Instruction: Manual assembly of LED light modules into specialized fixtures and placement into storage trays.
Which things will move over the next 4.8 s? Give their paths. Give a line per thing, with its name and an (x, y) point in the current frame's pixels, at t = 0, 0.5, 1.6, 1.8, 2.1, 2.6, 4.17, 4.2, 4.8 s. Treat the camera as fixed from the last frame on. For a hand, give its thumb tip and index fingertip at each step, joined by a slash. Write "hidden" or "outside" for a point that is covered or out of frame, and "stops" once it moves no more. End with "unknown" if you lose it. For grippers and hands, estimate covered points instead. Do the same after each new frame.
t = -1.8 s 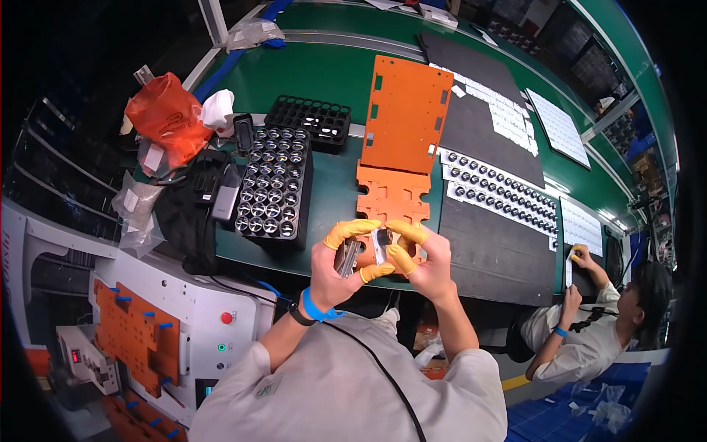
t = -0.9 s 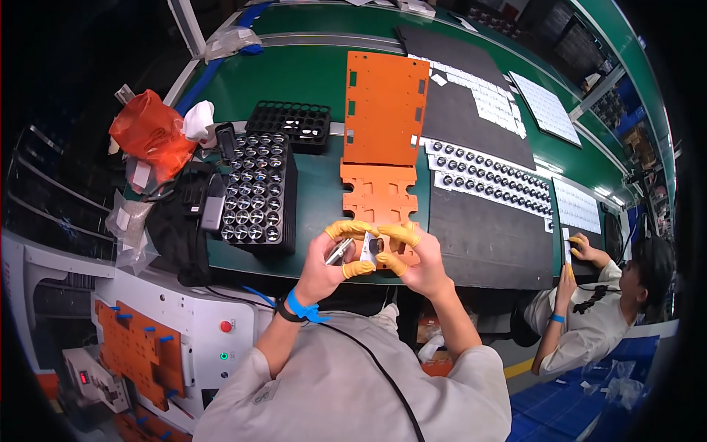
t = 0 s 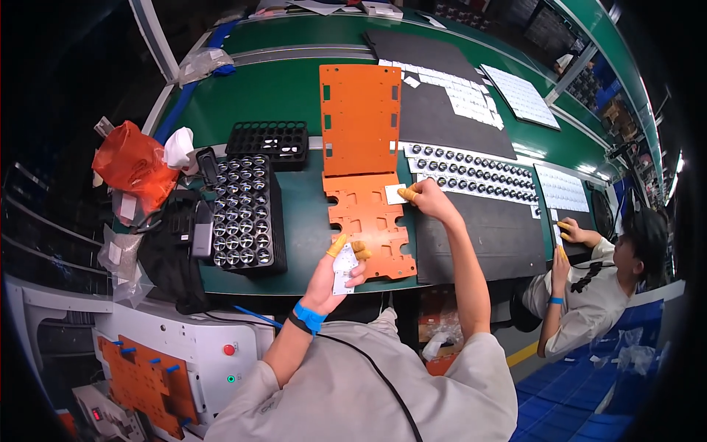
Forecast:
white square LED board: hidden hidden hidden hidden (349, 247) (358, 260) (406, 218) (405, 217) (399, 219)
round black lens: hidden hidden (279, 170) (334, 214) (361, 254) (370, 258) hidden hidden hidden
left hand: (337, 236)/(362, 246) (344, 259)/(354, 242) (338, 249)/(360, 245) (326, 240)/(354, 243) (336, 241)/(356, 233) (357, 265)/(362, 236) (343, 247)/(363, 246) (343, 247)/(362, 247) (333, 252)/(361, 252)
right hand: (400, 192)/(407, 200) (396, 186)/(410, 184) (276, 181)/(290, 172) (328, 223)/(333, 211) (363, 262)/(365, 248) (374, 265)/(369, 248) (411, 216)/(415, 221) (410, 214)/(414, 221) (395, 211)/(409, 212)

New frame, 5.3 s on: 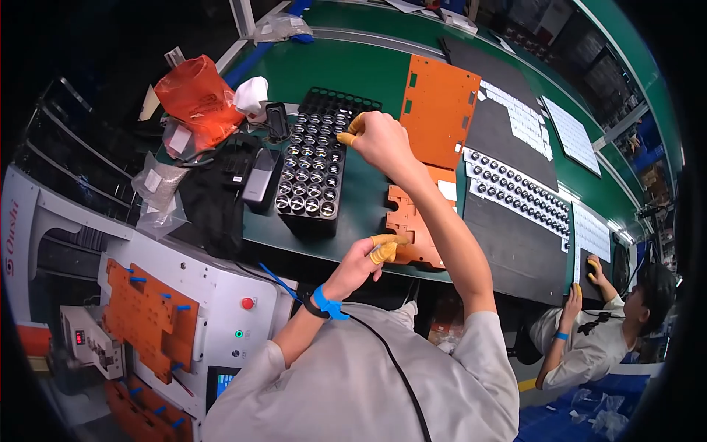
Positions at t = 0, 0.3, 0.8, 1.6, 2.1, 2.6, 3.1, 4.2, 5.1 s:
stack of white LED boards: (378, 253) (374, 249) (383, 235) (375, 233) (373, 235) (371, 238) (388, 258) (390, 247) (369, 249)
white square LED board: hidden hidden hidden (397, 240) (396, 240) (394, 240) (406, 244) (447, 242) (445, 242)
round black lens: (346, 129) (344, 126) (418, 215) (409, 237) (403, 239) (401, 239) (417, 243) hidden hidden
left hand: (391, 243)/(402, 239) (377, 235)/(398, 232) (368, 217)/(397, 214) (386, 228)/(399, 218) (394, 230)/(401, 220) (392, 232)/(400, 224) (390, 222)/(411, 233) (393, 261)/(403, 230) (371, 241)/(385, 230)
right hand: (343, 138)/(355, 131) (337, 134)/(352, 129) (419, 224)/(418, 208) (412, 244)/(411, 223) (409, 249)/(408, 230) (405, 251)/(406, 228) (417, 251)/(418, 229) (455, 230)/(470, 235) (348, 124)/(355, 113)

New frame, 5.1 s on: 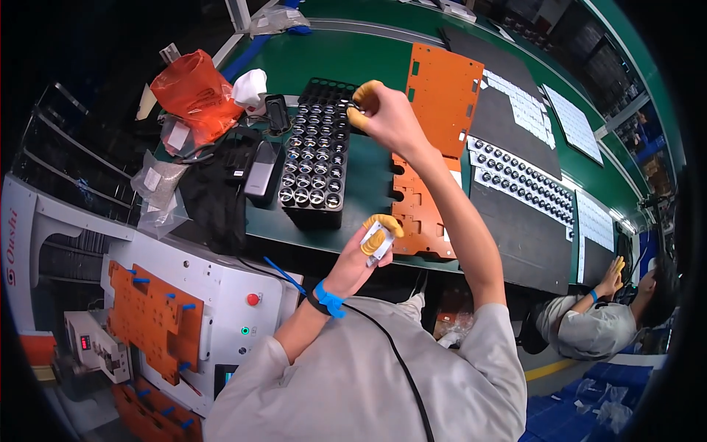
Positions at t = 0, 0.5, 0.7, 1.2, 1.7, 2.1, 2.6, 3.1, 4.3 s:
white square LED board: hidden (387, 218) (397, 222) (403, 229) (408, 234) (408, 234) (423, 226) (434, 214) (400, 172)
round black lens: (353, 107) (407, 220) (407, 221) (408, 227) (413, 233) (413, 233) (422, 220) hidden hidden
left hand: (378, 232)/(392, 221) (380, 223)/(395, 202) (391, 229)/(400, 202) (407, 248)/(408, 209) (410, 251)/(416, 215) (410, 251)/(414, 219) (406, 229)/(417, 225) (424, 213)/(417, 205) (393, 176)/(379, 167)
right hand: (352, 113)/(358, 103) (409, 224)/(410, 206) (411, 227)/(412, 207) (409, 237)/(409, 215) (414, 242)/(419, 221) (414, 241)/(418, 220) (417, 230)/(425, 209) (436, 217)/(430, 202) (436, 224)/(438, 203)

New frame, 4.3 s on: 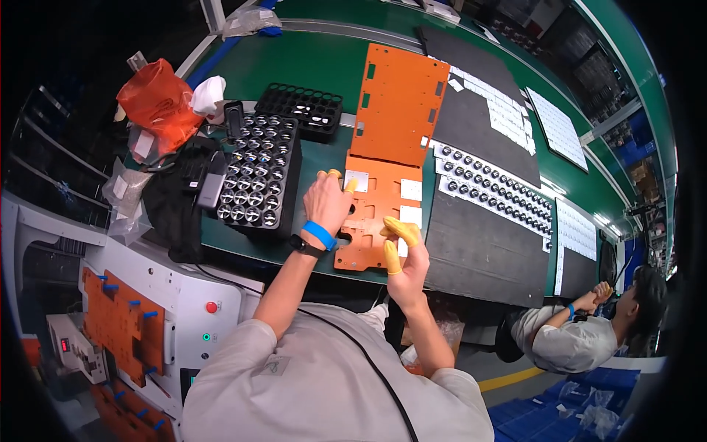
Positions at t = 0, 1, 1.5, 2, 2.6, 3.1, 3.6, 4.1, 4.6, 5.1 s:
white square LED board: hidden hidden (349, 242) (346, 249) (349, 246) (350, 251) (359, 249) (353, 208) stops
round black lens: hidden (273, 217) (365, 241) (361, 251) (356, 251) (354, 248) (365, 244) hidden hidden hidden
left hand: (349, 186)/(336, 176) (344, 251)/(359, 230) (341, 243)/(361, 231) (345, 266)/(359, 224) (356, 265)/(362, 228) (340, 245)/(361, 244) (362, 253)/(363, 232) (346, 206)/(337, 209) (350, 206)/(338, 209) (345, 211)/(339, 215)
right hand: (384, 242)/(386, 219) (275, 226)/(288, 208) (369, 250)/(367, 228) (364, 258)/(359, 238) (358, 261)/(362, 246) (356, 262)/(354, 237) (370, 255)/(371, 238) (397, 243)/(399, 226) (392, 246)/(393, 231) (371, 249)/(371, 235)

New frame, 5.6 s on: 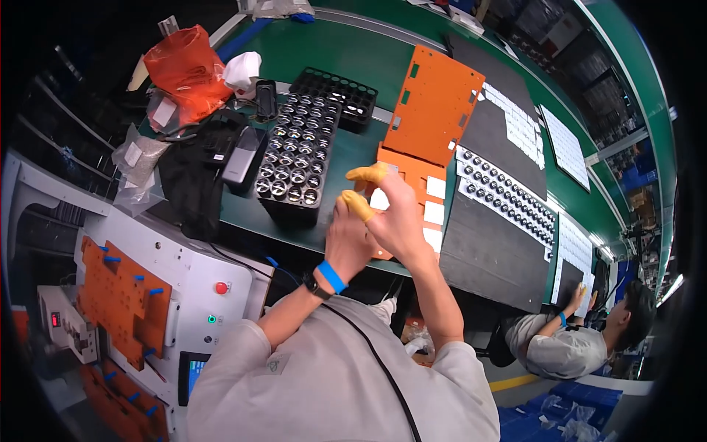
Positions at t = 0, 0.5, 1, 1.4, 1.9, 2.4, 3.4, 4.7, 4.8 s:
orange hinged fixture: (413, 179) (413, 179) (413, 179) (413, 179) (413, 179) (413, 179) (413, 179) (409, 194) (411, 197)
white square LED board: hidden hidden (355, 251) (367, 248) (368, 247) (396, 232) (375, 230) stops
round black lens: hidden (306, 177) (374, 250) (381, 251) (376, 253) hidden hidden hidden hidden
left hand: (372, 224)/(367, 215) (374, 266)/(376, 249) (335, 250)/(359, 222) (373, 266)/(366, 222) (377, 267)/(371, 226) (396, 241)/(386, 212) (376, 225)/(358, 229) stops
right hand: (346, 198)/(349, 179) (305, 185)/(319, 168) (376, 257)/(378, 236) (384, 256)/(384, 236) (378, 262)/(380, 242) (392, 238)/(406, 223) (409, 245)/(423, 227) (481, 126)/(484, 122) (480, 136)/(483, 131)

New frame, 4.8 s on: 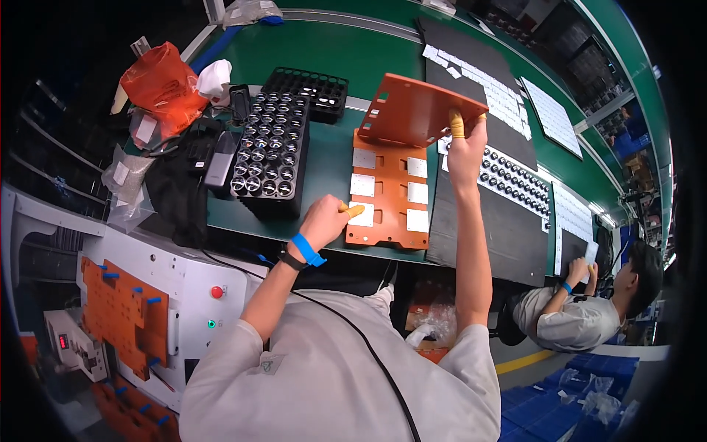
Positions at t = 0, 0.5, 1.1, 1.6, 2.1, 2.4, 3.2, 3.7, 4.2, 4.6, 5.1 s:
orange hinged fixture: (390, 179) (391, 178) (389, 183) (388, 190) (384, 190) (389, 193) (277, 214) (107, 303) (111, 297) (112, 295) (106, 304)
left hand: (358, 209)/(344, 214) (357, 210)/(347, 217) (354, 212)/(341, 227) (340, 198)/(346, 232) (361, 237)/(353, 236) (375, 241)/(357, 249) (300, 386)/(246, 372) (144, 358)/(138, 362) (138, 346)/(135, 351) (140, 344)/(135, 349) (142, 343)/(132, 356)
right hand: (453, 108)/(456, 104) (452, 112)/(455, 107) (450, 153)/(449, 145) (407, 240)/(426, 197) (417, 212)/(423, 192) (424, 196)/(411, 195) (371, 165)/(363, 138) (101, 271)/(108, 272) (106, 267)/(112, 270) (111, 257)/(115, 261) (121, 280)/(112, 265)

